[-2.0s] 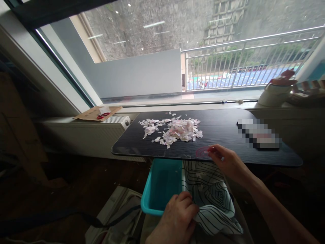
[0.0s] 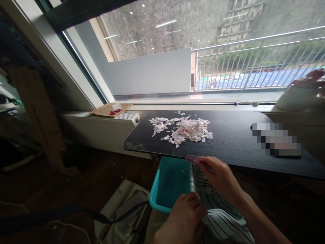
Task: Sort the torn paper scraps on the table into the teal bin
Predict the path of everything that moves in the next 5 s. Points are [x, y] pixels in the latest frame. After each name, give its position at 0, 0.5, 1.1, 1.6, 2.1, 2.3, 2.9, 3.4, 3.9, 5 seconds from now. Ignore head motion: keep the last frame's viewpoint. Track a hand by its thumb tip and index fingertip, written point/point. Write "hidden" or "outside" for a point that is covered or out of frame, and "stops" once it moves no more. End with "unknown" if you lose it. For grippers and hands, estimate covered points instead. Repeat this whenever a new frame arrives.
pink translucent protractor: [192, 159] [215, 141] [211, 142] [208, 145] [218, 156] [222, 160] [205, 136] [209, 135] stops
small white paper scrap: hidden hidden [204, 145] [203, 148] [212, 160] hidden hidden hidden hidden hidden
left hand: [202, 227]/[207, 218] [198, 224]/[204, 216] [198, 223]/[205, 216] [197, 225]/[205, 217] [198, 225]/[206, 218] [198, 223]/[205, 217] [213, 234]/[210, 221] [190, 146]/[192, 144] [186, 129]/[187, 130] [199, 139]/[196, 137]
right hand: [202, 163]/[198, 161] [222, 144]/[220, 142] [219, 145]/[216, 144] [216, 147]/[213, 146] [227, 157]/[224, 156] [231, 163]/[229, 161] [209, 138]/[207, 137] [214, 137]/[213, 136] stops

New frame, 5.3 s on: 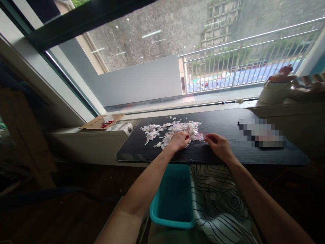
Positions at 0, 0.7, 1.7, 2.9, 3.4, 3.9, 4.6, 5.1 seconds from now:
pink translucent protractor: [200, 137] [200, 137] [200, 138] [214, 156] [197, 154] [199, 152] [211, 155] [204, 141]
small white paper scrap: hidden hidden [182, 156] [182, 156] [182, 156] [194, 156] [205, 161] hidden
left hand: [191, 139]/[188, 138] [189, 143]/[187, 142] [188, 142]/[185, 143] [158, 142]/[154, 132] [160, 143]/[157, 133] [159, 143]/[156, 133] [163, 145]/[163, 139] [163, 145]/[163, 140]
right hand: [206, 138]/[205, 138] [206, 138]/[205, 138] [206, 139]/[205, 138] [221, 159]/[220, 157] [205, 157]/[204, 155] [204, 153]/[202, 152] [217, 156]/[216, 155] [211, 143]/[210, 142]

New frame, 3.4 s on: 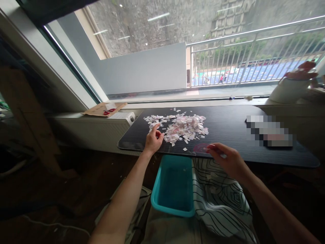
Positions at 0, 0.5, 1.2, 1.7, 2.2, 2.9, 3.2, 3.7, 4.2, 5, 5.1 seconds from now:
pink translucent protractor: [202, 148] [203, 146] [216, 150] [209, 135] [208, 134] [215, 144] [221, 153] [212, 144] [204, 139] [211, 140] [209, 139]
small white paper scrap: [185, 149] [198, 150] [209, 156] hidden hidden hidden hidden hidden hidden hidden hidden
left hand: [163, 134]/[160, 124] [162, 134]/[160, 124] [166, 136]/[166, 131] stops
right hand: [210, 151]/[208, 150] [209, 148]/[206, 146] [222, 152]/[220, 151] [217, 138]/[216, 137] [216, 137]/[214, 135] [223, 147]/[222, 145] [229, 155]/[228, 153] [219, 147]/[218, 145] [209, 140]/[206, 138] [216, 141]/[215, 140] [215, 142]/[214, 140]

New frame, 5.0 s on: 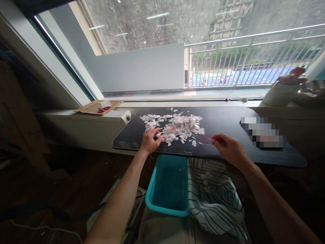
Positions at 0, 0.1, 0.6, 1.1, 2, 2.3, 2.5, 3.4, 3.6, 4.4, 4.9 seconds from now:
pink translucent protractor: [207, 140] [205, 139] [207, 142] [211, 139] [217, 140] [214, 143] [214, 142] [214, 138] [215, 140] [215, 148] [205, 139]
small white paper scrap: [194, 144] [194, 144] [198, 144] [203, 142] [206, 143] [206, 149] [205, 149] [206, 154] [206, 154] hidden hidden
right hand: [212, 141]/[211, 140] [211, 142]/[210, 140] [214, 142]/[212, 141] [217, 141]/[215, 137] [223, 141]/[221, 136] [221, 143]/[218, 139] [222, 143]/[219, 140] [220, 140]/[220, 137] [220, 141]/[219, 138] [222, 150]/[220, 148] [210, 140]/[210, 138]

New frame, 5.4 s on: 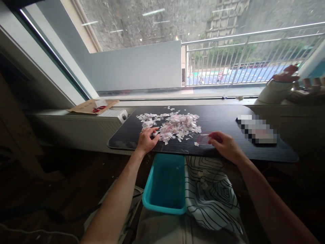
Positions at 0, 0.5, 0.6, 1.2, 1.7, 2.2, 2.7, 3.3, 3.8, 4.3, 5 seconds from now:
pink translucent protractor: [204, 138] [208, 135] [208, 135] [209, 137] [207, 135] [211, 145] [212, 146] [193, 132] [197, 136] [202, 144] [205, 148]
small white paper scrap: [197, 144] [200, 141] [199, 140] [200, 142] [203, 149] [203, 152] hidden hidden hidden hidden hidden
right hand: [211, 139]/[209, 137] [213, 137]/[212, 135] [215, 137]/[214, 135] [215, 139]/[214, 137] [212, 137]/[212, 135] [217, 145]/[215, 143] [218, 147]/[216, 146] [198, 135]/[196, 132] [205, 139]/[203, 136] [207, 144]/[206, 144] [212, 148]/[212, 148]

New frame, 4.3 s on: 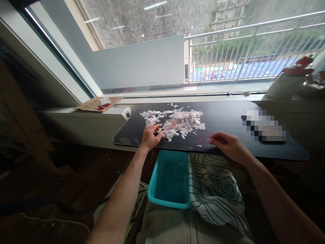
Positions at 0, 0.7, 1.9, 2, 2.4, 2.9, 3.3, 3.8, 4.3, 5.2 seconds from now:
pink translucent protractor: [206, 140] [209, 144] [203, 132] [201, 130] [203, 137] [209, 144] [204, 135] [204, 134] [209, 141] [205, 133]
thin white paper strip: hidden hidden [194, 133] [194, 133] [197, 142] [204, 150] [205, 150] [205, 150] [205, 150] hidden
left hand: [161, 131]/[162, 127] [162, 131]/[162, 127] [161, 131]/[162, 126] [161, 131]/[162, 126] [161, 131]/[162, 126] [161, 131]/[162, 126] [168, 135]/[168, 127] [167, 124]/[169, 124] [177, 134]/[177, 131] [171, 127]/[172, 128]
right hand: [211, 141]/[211, 140] [216, 145]/[216, 144] [208, 132]/[206, 130] [207, 132]/[205, 129] [209, 136]/[207, 136] [215, 144]/[214, 144] [211, 134]/[210, 133] [211, 136]/[211, 134] [216, 142]/[214, 141] [211, 133]/[211, 132]

